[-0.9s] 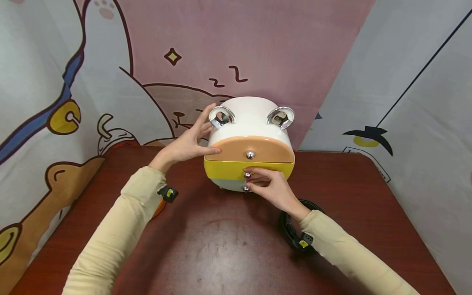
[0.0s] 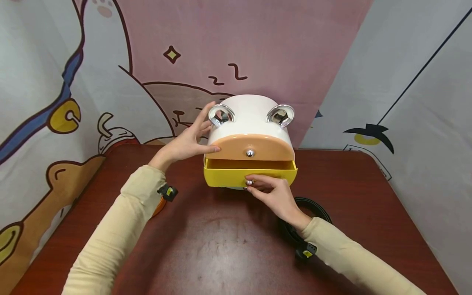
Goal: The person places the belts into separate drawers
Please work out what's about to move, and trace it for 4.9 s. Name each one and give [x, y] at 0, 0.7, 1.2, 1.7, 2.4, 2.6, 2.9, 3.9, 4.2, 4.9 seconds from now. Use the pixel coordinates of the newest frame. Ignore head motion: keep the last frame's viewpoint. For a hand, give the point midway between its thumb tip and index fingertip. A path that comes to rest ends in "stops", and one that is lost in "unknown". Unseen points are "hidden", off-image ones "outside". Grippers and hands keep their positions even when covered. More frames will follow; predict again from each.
right hand: [252, 185] [253, 194] [255, 198] [258, 195] [257, 203] [257, 204] [257, 205] [283, 208] [290, 209] [309, 210]

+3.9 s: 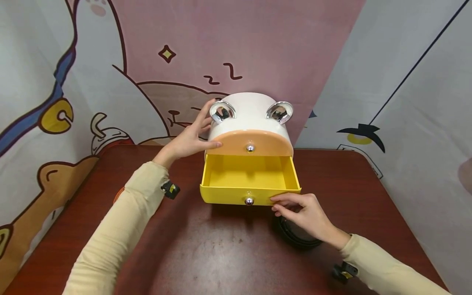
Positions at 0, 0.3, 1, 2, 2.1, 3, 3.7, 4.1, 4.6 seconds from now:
coiled black belt: [300, 225] [300, 225] [300, 225] [300, 225] [300, 225] [306, 221] [315, 213] [324, 200] [332, 185]
right hand: [279, 206] [286, 208] [304, 208] [316, 202] [315, 204] [321, 204] [334, 198] [346, 188] [357, 174]

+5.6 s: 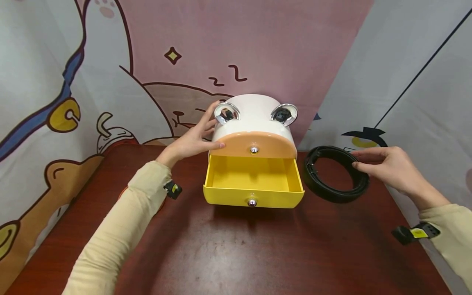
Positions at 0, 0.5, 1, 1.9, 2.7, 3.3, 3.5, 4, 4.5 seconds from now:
coiled black belt: [336, 174] [326, 169] [319, 170] [303, 178] [289, 181] [282, 182] [280, 183] [275, 182] [272, 181]
right hand: [359, 160] [349, 154] [342, 154] [324, 160] [309, 163] [302, 163] [299, 164] [295, 164] [291, 165]

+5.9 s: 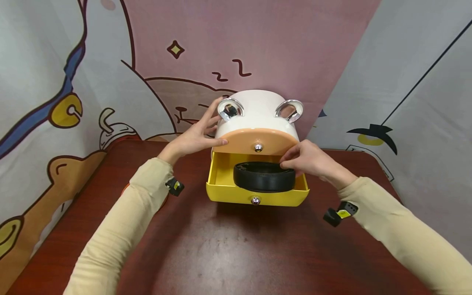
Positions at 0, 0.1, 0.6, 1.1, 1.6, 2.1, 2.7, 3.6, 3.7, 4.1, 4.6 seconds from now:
coiled black belt: [264, 176] [264, 176] [257, 176] [249, 176] [250, 173] [254, 169] stops
right hand: [286, 165] [285, 165] [286, 170] [280, 175] [277, 175] [276, 173] [277, 173] [275, 181] [273, 183] [268, 191] [263, 203]

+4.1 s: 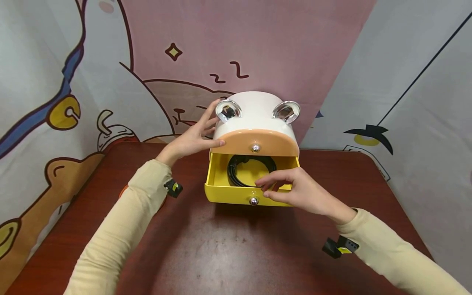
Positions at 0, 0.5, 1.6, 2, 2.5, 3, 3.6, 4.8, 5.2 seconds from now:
yellow drawer: [255, 181] [255, 181] [255, 180] [254, 178] [253, 176] [253, 173] [253, 170] [253, 163] [254, 161]
right hand: [265, 191] [260, 203] [259, 199] [256, 194] [256, 187] [256, 183] [256, 176] [258, 167] [258, 164]

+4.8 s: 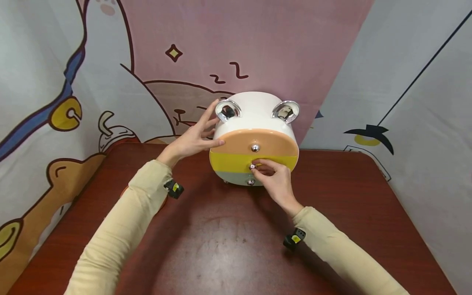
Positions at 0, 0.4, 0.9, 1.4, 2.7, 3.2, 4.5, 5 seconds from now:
pale green drawer: [249, 179] [249, 179] [249, 179] [249, 179] [251, 176] [251, 175] [253, 184] [253, 188]
right hand: [258, 167] [257, 164] [260, 165] [266, 173] [254, 180] [254, 179] [254, 199] [254, 209]

